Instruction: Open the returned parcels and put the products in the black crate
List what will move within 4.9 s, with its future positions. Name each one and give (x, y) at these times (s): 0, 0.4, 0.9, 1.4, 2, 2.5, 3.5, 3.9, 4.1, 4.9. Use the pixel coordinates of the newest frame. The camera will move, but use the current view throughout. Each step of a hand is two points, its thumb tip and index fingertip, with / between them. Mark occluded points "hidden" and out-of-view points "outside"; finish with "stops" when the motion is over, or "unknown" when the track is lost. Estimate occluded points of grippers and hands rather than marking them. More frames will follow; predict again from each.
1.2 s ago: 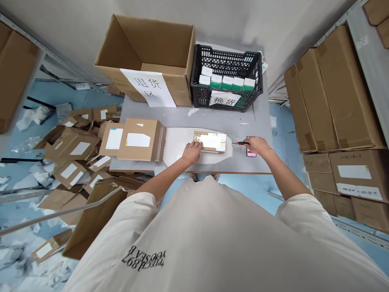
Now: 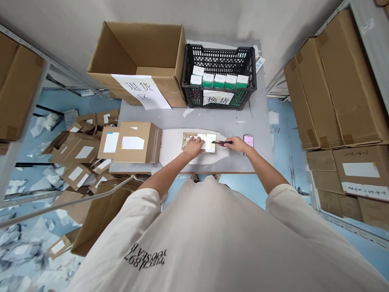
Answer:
red and black utility knife: (223, 143) (226, 149) (224, 149) (226, 154) (227, 155) (226, 157) (225, 150) (224, 148) (224, 148) (227, 137)
left hand: (200, 152)/(203, 144) (202, 152)/(205, 144) (201, 152)/(206, 145) (201, 153)/(205, 146) (201, 151)/(205, 144) (201, 151)/(204, 144) (202, 142)/(205, 133) stops
right hand: (223, 145)/(225, 148) (220, 149)/(225, 153) (220, 150)/(224, 152) (221, 153)/(225, 155) (220, 153)/(224, 156) (221, 155)/(224, 157) (224, 152)/(224, 148) (224, 150)/(223, 145) (225, 149)/(223, 144) (226, 140)/(228, 136)

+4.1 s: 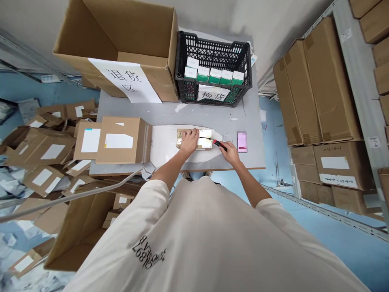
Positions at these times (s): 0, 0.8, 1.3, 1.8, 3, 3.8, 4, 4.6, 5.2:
red and black utility knife: (219, 145) (222, 135) (206, 133) (206, 142) (221, 142) (217, 139) (219, 141) (223, 141) (221, 146)
left hand: (196, 141)/(200, 129) (198, 142)/(199, 131) (190, 148)/(192, 145) (196, 143)/(195, 135) (198, 148)/(202, 139) (196, 148)/(201, 141) (196, 148)/(201, 141) (198, 140)/(200, 133) (195, 138)/(199, 130)
right hand: (220, 146)/(218, 142) (222, 138)/(222, 133) (206, 136)/(206, 132) (206, 145)/(207, 142) (219, 140)/(220, 143) (217, 140)/(217, 139) (218, 144)/(219, 144) (222, 140)/(223, 142) (220, 149)/(218, 144)

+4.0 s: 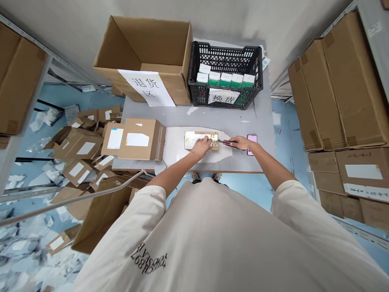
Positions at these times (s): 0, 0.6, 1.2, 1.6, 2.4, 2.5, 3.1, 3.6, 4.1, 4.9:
left hand: (205, 148)/(210, 142) (207, 141)/(210, 134) (204, 139)/(208, 131) (207, 141)/(209, 133) (205, 138)/(209, 134) stops

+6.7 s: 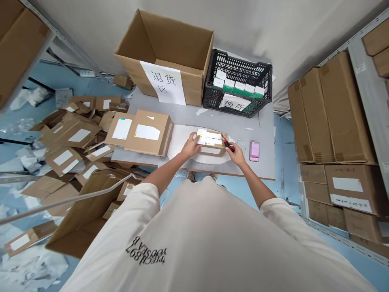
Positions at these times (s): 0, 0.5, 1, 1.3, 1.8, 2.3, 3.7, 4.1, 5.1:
red and black utility knife: (228, 144) (234, 144) (235, 143) (236, 136) (219, 136) (215, 136) (238, 141) (245, 142) (242, 143)
left hand: (200, 146)/(200, 137) (204, 149)/(202, 138) (203, 149)/(199, 139) (203, 141)/(203, 135) (201, 151)/(209, 142) (201, 150)/(209, 143) (203, 151)/(208, 141) (206, 150)/(209, 140) (219, 149)/(225, 141)
right hand: (226, 148)/(227, 144) (231, 147)/(233, 146) (232, 146)/(232, 145) (234, 137)/(234, 137) (219, 137)/(217, 137) (215, 137)/(214, 138) (240, 141)/(240, 144) (247, 142)/(247, 146) (243, 146)/(241, 147)

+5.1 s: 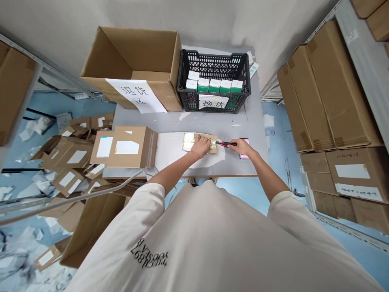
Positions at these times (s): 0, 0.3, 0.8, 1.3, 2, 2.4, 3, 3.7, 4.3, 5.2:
red and black utility knife: (228, 144) (224, 141) (228, 147) (231, 155) (229, 150) (228, 150) (226, 150) (225, 138) (211, 140) (215, 143)
left hand: (205, 152)/(210, 143) (205, 153)/(209, 143) (205, 152)/(209, 143) (205, 153)/(209, 143) (205, 144)/(209, 137) (205, 142)/(209, 136) (205, 141)/(210, 134) (206, 146)/(208, 138) (194, 150)/(197, 145) (197, 158)/(208, 144)
right hand: (228, 146)/(228, 148) (228, 142)/(227, 142) (223, 149)/(228, 150) (224, 155)/(229, 157) (229, 149)/(229, 152) (228, 153)/(225, 147) (225, 151)/(224, 146) (223, 140)/(224, 136) (210, 143)/(210, 139) (212, 142)/(215, 143)

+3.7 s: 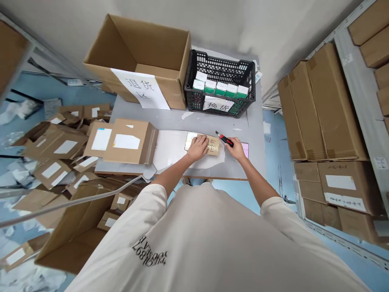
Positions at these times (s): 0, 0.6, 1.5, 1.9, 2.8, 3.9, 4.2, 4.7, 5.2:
small taped cardboard parcel: (202, 144) (201, 145) (198, 145) stops
red and black utility knife: (226, 140) (212, 141) (217, 144) (218, 150) (218, 147) (222, 157) (223, 150) (221, 154) (220, 153)
left hand: (207, 147)/(209, 140) (195, 150)/(197, 145) (197, 158)/(209, 145) (201, 156)/(205, 148) (200, 155)/(204, 149) (201, 155)/(205, 150) (201, 147)/(205, 139) (199, 146)/(202, 138) (200, 144)/(203, 137)
right hand: (225, 143)/(225, 138) (211, 144)/(212, 141) (214, 143)/(217, 144) (216, 149)/(217, 152) (220, 148)/(221, 150) (217, 155)/(221, 158) (221, 149)/(221, 151) (221, 157)/(219, 152) (220, 156)/(219, 150)

